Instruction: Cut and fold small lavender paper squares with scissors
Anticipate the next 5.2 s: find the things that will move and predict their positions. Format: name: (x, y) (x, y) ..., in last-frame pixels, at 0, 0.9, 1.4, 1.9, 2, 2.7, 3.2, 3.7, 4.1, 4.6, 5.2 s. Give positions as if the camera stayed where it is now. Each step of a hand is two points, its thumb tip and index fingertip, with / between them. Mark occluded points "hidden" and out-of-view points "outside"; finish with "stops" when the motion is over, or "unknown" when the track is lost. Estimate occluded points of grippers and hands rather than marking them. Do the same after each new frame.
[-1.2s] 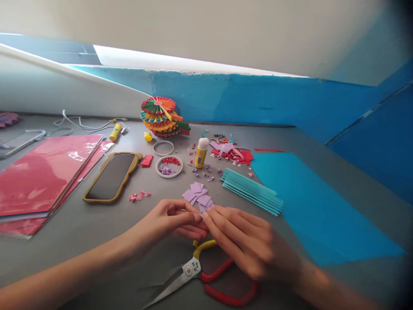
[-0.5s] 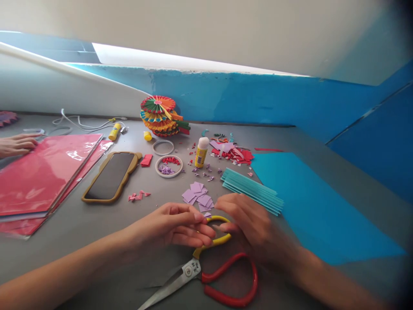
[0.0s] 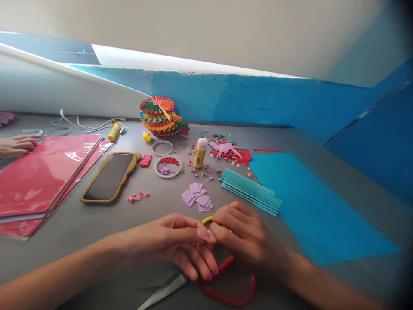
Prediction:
scissors with red and yellow handles: (192, 274) (192, 274) (200, 275) (198, 271) (201, 284) (213, 224) (211, 227) (211, 227) (214, 226) (218, 224) (222, 225)
small lavender paper square: (209, 232) (207, 224) (218, 266) (186, 187) (182, 181) (189, 188) (189, 192) (190, 191) (190, 190) (188, 189) (187, 186)
left hand: (211, 234)/(213, 249) (214, 230)/(216, 248) (218, 258)/(213, 270) (187, 187)/(186, 195) (185, 183)/(184, 190) (187, 189)/(185, 201) (192, 193)/(188, 207) (192, 194)/(188, 206) (190, 192)/(189, 205) (187, 189)/(186, 204) (185, 186)/(183, 197)
right hand: (214, 236)/(212, 238) (213, 233)/(214, 252) (215, 268)/(213, 245) (238, 291)/(213, 261) (238, 300)/(215, 274) outside/(201, 229) outside/(201, 236) (211, 270)/(208, 238) (216, 268)/(213, 240) (216, 260)/(216, 238) (218, 259)/(222, 240)

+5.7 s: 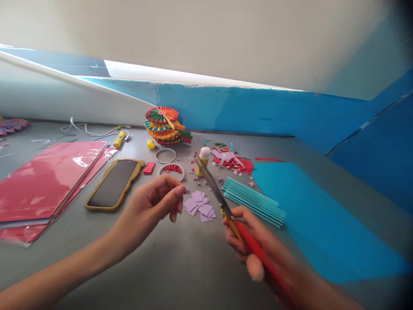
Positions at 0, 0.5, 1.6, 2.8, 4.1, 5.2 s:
scissors with red and yellow handles: (230, 217) (229, 212) (195, 276) (192, 277) (188, 291) (188, 291)
small lavender paper square: (187, 191) (166, 172) hidden hidden hidden hidden
small lavender paper square: hidden hidden hidden hidden (189, 198) (208, 218)
left hand: (183, 186)/(182, 194) (164, 175)/(166, 174) (170, 169)/(186, 169) (189, 191)/(196, 187) (188, 202)/(190, 199) (206, 220)/(211, 218)
right hand: (230, 236)/(229, 230) (223, 227)/(226, 221) (214, 300)/(198, 262) (214, 301)/(196, 265) (212, 255)/(201, 246) (221, 225)/(207, 221)

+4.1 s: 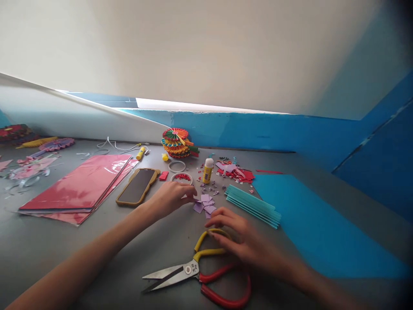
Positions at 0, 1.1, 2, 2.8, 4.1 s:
small lavender paper square: (197, 198) (211, 210) (219, 218) (218, 218) (213, 203)
left hand: (196, 200)/(198, 199) (210, 211)/(214, 213) (222, 227)/(227, 231) (222, 229)/(224, 233) (215, 208)/(217, 214)
right hand: (214, 237)/(205, 231) (222, 215)/(210, 210) (220, 220)/(227, 235) (221, 223)/(227, 238) (229, 222)/(214, 213)

